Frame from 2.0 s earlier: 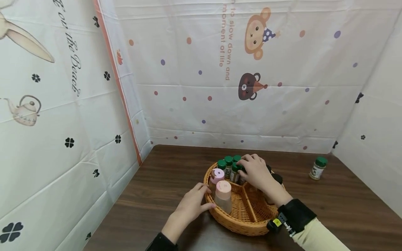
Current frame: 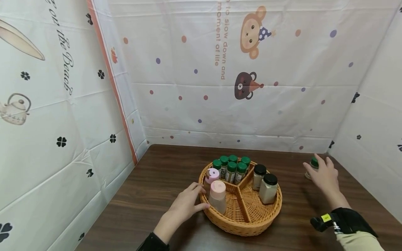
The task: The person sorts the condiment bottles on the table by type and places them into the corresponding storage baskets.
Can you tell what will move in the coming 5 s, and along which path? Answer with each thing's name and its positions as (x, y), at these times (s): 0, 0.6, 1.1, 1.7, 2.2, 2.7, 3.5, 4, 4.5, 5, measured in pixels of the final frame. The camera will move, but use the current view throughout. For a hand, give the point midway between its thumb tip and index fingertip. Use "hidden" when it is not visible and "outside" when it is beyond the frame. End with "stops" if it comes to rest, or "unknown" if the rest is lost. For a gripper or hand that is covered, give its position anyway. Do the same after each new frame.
green-capped spice jar: (312, 167) (313, 167) (311, 170) (307, 177) (301, 181) (293, 188) (288, 197) (289, 191) (289, 172) (273, 160)
right hand: (316, 159) (318, 158) (319, 165) (313, 171) (306, 176) (299, 183) (293, 192) (295, 185) (296, 166) (280, 154)

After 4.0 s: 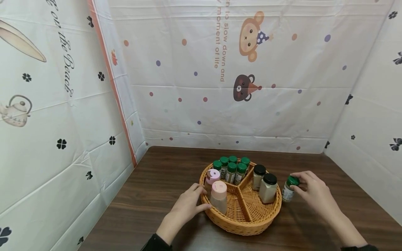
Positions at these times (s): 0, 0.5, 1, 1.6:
green-capped spice jar: (290, 189) (289, 170) (274, 159) (243, 160)
right hand: (294, 184) (295, 166) (279, 154) (249, 153)

